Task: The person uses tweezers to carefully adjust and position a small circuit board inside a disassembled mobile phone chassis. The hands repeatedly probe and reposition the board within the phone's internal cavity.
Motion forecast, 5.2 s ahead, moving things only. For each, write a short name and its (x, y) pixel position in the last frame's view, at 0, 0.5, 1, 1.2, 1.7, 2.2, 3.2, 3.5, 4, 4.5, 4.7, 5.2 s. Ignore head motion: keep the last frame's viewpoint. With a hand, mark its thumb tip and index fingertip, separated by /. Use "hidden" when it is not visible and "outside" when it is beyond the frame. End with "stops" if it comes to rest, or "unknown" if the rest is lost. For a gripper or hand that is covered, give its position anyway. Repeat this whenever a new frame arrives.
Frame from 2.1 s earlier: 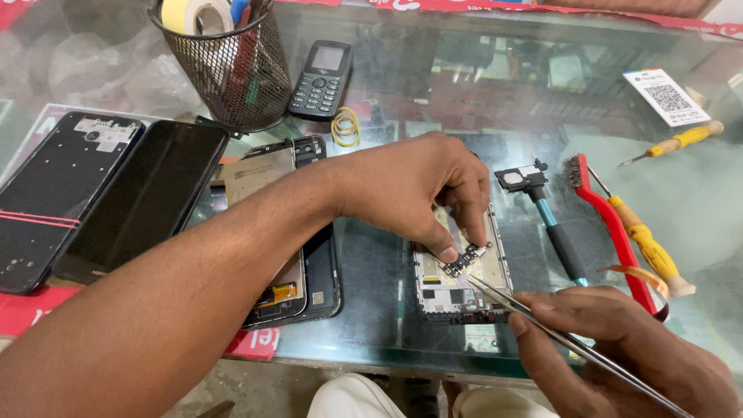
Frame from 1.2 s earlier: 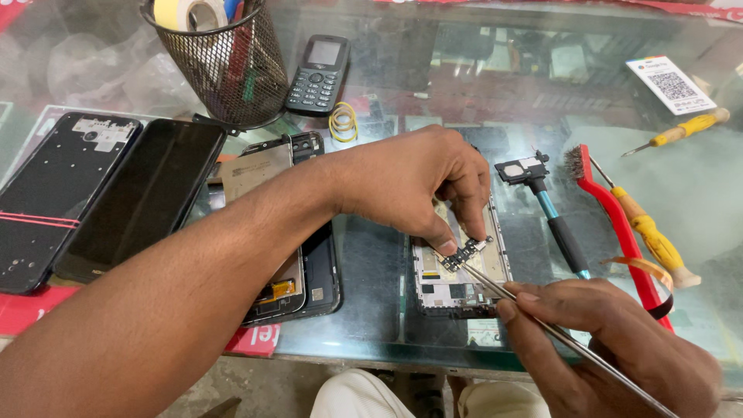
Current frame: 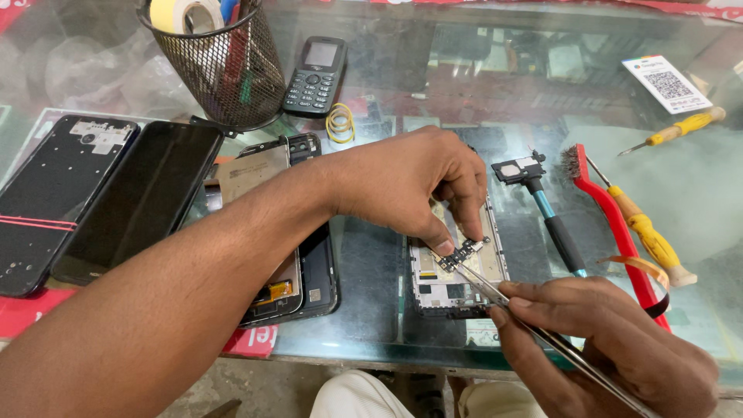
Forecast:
metal tweezers: (557, 344) (550, 349) (550, 350) (550, 350) (546, 349) (525, 361) (531, 360) (529, 363) (531, 359) (585, 345) (573, 350) (555, 350)
right hand: (498, 313)/(520, 305) (500, 326)/(515, 312) (500, 319)/(518, 308) (499, 319)/(516, 308) (500, 329)/(514, 312) (484, 322)/(503, 316) (487, 334)/(506, 320) (482, 332)/(500, 317) (491, 331)/(507, 330) (513, 309)/(524, 306) (503, 310)/(522, 303) (513, 347)/(526, 317)

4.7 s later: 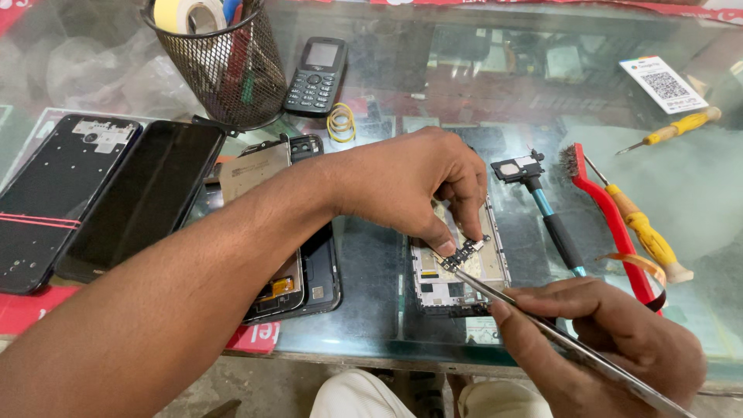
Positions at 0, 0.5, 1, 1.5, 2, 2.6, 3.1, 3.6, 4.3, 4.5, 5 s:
metal tweezers: (571, 346) (554, 347) (549, 345) (540, 351) (538, 352) (537, 350) (536, 352) (535, 352) (527, 356) (524, 355) (519, 345)
right hand: (503, 307)/(521, 300) (512, 344)/(525, 313) (512, 325)/(526, 302) (507, 335)/(516, 319) (504, 334)/(514, 318) (504, 334)/(513, 321) (503, 332)/(514, 317) (503, 330)/(514, 315) (491, 334)/(500, 325) (489, 334)/(484, 327) (494, 323)/(503, 311)

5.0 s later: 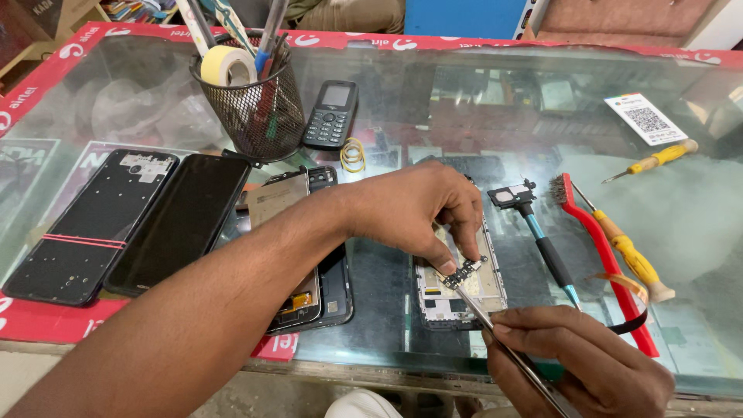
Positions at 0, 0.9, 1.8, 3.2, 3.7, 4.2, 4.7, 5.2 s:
metal tweezers: (520, 362) (512, 369) (588, 356) (570, 346) (568, 342) (572, 355) (573, 349) (575, 345)
left hand: (441, 276)/(473, 258) (443, 278)/(474, 259) (442, 286)/(482, 254) (434, 291)/(483, 260) stops
right hand: (496, 341)/(504, 329) (490, 353)/(500, 342) (529, 330)/(558, 315) (511, 314)/(534, 294) (509, 312)/(531, 295) (510, 317)/(532, 298) (514, 311)/(533, 300) (524, 307)/(536, 299)

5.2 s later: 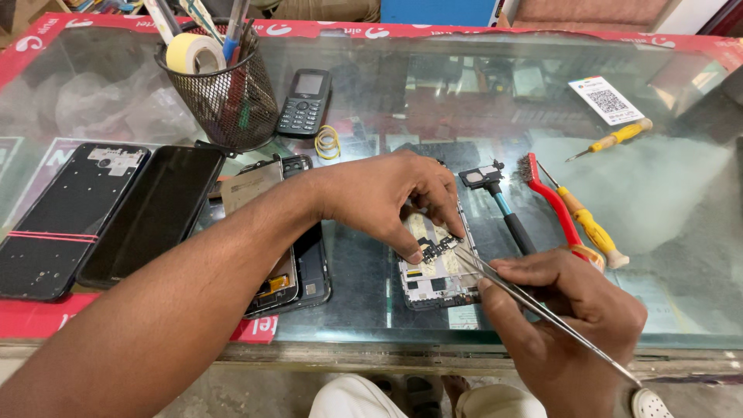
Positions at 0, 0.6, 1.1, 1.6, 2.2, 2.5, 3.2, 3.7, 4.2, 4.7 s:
metal tweezers: (541, 312) (564, 315) (538, 314) (553, 301) (549, 298) (549, 300) (567, 292) (557, 296) stops
right hand: (495, 281)/(505, 271) (522, 275)/(523, 265) (481, 293)/(496, 260) (503, 273)/(515, 260) (499, 269)/(513, 259) (502, 268)/(513, 261) (511, 257)/(520, 254) (504, 267)/(519, 262) stops

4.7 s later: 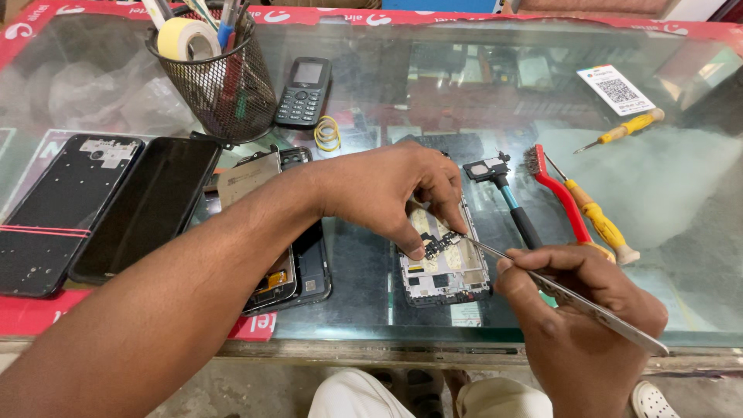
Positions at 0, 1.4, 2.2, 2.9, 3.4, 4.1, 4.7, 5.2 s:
left hand: (414, 263)/(462, 234) (415, 264)/(464, 235) (413, 265)/(463, 235) (425, 261)/(463, 235) (430, 253)/(468, 234) stops

